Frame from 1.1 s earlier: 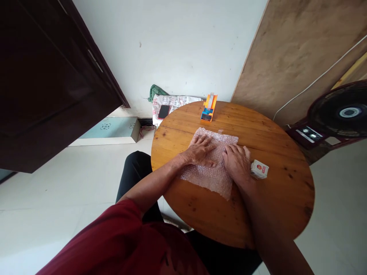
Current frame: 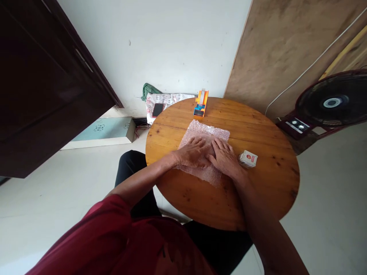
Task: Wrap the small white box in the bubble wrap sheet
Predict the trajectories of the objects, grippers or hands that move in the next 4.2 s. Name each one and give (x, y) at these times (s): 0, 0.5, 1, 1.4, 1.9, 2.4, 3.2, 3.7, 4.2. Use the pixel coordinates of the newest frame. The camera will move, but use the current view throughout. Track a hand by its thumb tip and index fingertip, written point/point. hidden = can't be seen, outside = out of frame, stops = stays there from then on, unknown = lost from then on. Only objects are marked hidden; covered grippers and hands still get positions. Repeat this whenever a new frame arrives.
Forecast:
small white box: (248, 159) (248, 159) (248, 159) (248, 159) (248, 159) (248, 159) (248, 159) (246, 158) (193, 152)
left hand: (205, 166)/(209, 145) (187, 172)/(188, 151) (213, 195)/(216, 175) (210, 182)/(206, 179) (205, 173)/(205, 169) (215, 191)/(215, 167) (215, 178)/(217, 158) (215, 178)/(216, 159) unknown
right hand: (209, 154)/(213, 141) (208, 152)/(211, 141) (213, 150)/(211, 141) (211, 150)/(210, 147) (214, 149)/(213, 146) (215, 149)/(213, 148) (218, 149)/(214, 148) (243, 163)/(247, 157) (193, 152)/(194, 148)

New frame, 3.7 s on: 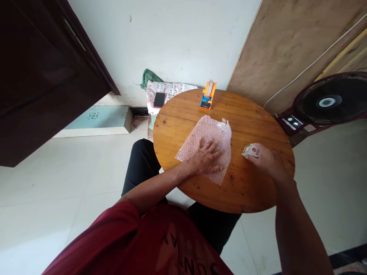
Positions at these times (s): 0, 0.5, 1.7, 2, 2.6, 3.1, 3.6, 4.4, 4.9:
pink bubble wrap sheet: (207, 148) hidden (209, 151) (210, 151) (210, 151) (210, 150) (208, 149) (217, 140) (215, 141)
small white box: (252, 151) (208, 144) (211, 146) (211, 146) (210, 146) (210, 146) (211, 146) stops
right hand: (248, 156)/(251, 150) (207, 144)/(205, 140) (210, 152)/(210, 141) (209, 152)/(209, 142) (208, 152)/(208, 142) (208, 151)/(208, 140) (218, 139)/(212, 143) (225, 140)/(223, 138) (220, 145)/(223, 149)

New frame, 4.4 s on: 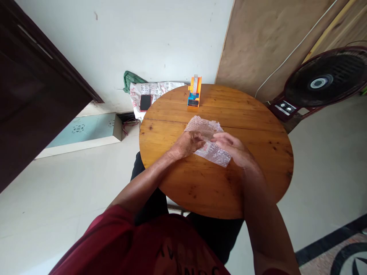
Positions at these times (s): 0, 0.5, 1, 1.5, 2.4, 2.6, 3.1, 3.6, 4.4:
pink bubble wrap sheet: (208, 141) (206, 142) (203, 140) (202, 138) (200, 142) (200, 143) (201, 141) (202, 140) (204, 141)
left hand: (205, 143)/(203, 145) (204, 144)/(201, 147) (205, 145)/(198, 146) (206, 145)/(198, 146) (185, 146)/(175, 152) (189, 147)/(180, 153) (188, 147)/(182, 134) (188, 146)/(184, 135) unknown
right hand: (216, 140)/(214, 137) (212, 145)/(216, 149) (213, 145)/(213, 143) (208, 148)/(206, 149) (207, 148)/(203, 150) (206, 148)/(203, 149) stops

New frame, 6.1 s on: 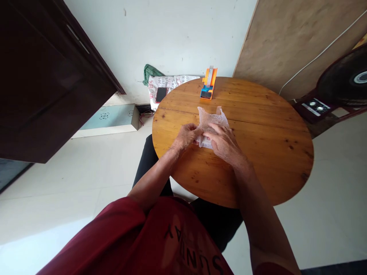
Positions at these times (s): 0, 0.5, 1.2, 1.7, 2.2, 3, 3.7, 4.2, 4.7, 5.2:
pink bubble wrap sheet: (211, 128) (213, 129) (217, 129) (218, 131) (219, 131) (217, 133) (217, 130) (217, 129) (215, 128) (212, 127)
left hand: (204, 130)/(199, 132) (204, 130)/(202, 131) (206, 136)/(209, 141) (210, 140)/(207, 145) (209, 142)/(212, 140) (209, 142)/(212, 139) (210, 142)/(213, 140) (210, 142)/(212, 142) (210, 142)/(214, 140) (210, 141)/(211, 137)
right hand: (212, 139)/(201, 136) (210, 137)/(209, 133) (212, 138)/(210, 130) (226, 132)/(220, 132) (228, 132)/(225, 134) (224, 144)/(223, 138) (220, 140)/(221, 136) (219, 133)/(224, 125) (216, 131)/(222, 121) (212, 139)/(223, 117)

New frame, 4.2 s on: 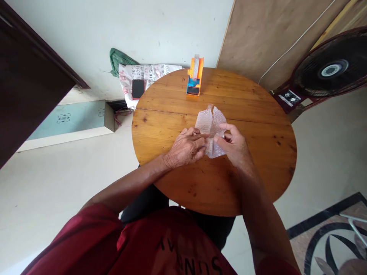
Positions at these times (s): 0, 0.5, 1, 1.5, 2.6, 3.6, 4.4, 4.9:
pink bubble wrap sheet: (211, 133) (209, 132) (205, 132) stops
left hand: (204, 148)/(205, 147) (205, 148)/(208, 144) (205, 147)/(206, 143) (209, 145)/(202, 140) (206, 144)/(204, 144) (211, 131)/(201, 135) (209, 129)/(204, 132) (205, 133)/(205, 126)
right hand: (214, 138)/(217, 127) (211, 136)/(216, 122) (207, 146)/(216, 118) (207, 149)/(210, 119) (205, 148)/(203, 143) stops

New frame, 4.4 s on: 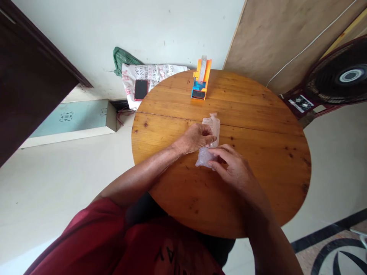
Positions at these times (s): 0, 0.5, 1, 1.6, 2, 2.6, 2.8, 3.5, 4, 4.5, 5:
left hand: (215, 138)/(209, 142) (210, 142)/(210, 135) (212, 135)/(210, 136) (217, 127)/(212, 128) (216, 125)/(219, 126) (220, 119)/(218, 123) (215, 120)/(215, 125) (213, 124)/(213, 120) (212, 141)/(220, 141) (210, 138)/(219, 137) (198, 159)/(213, 151)

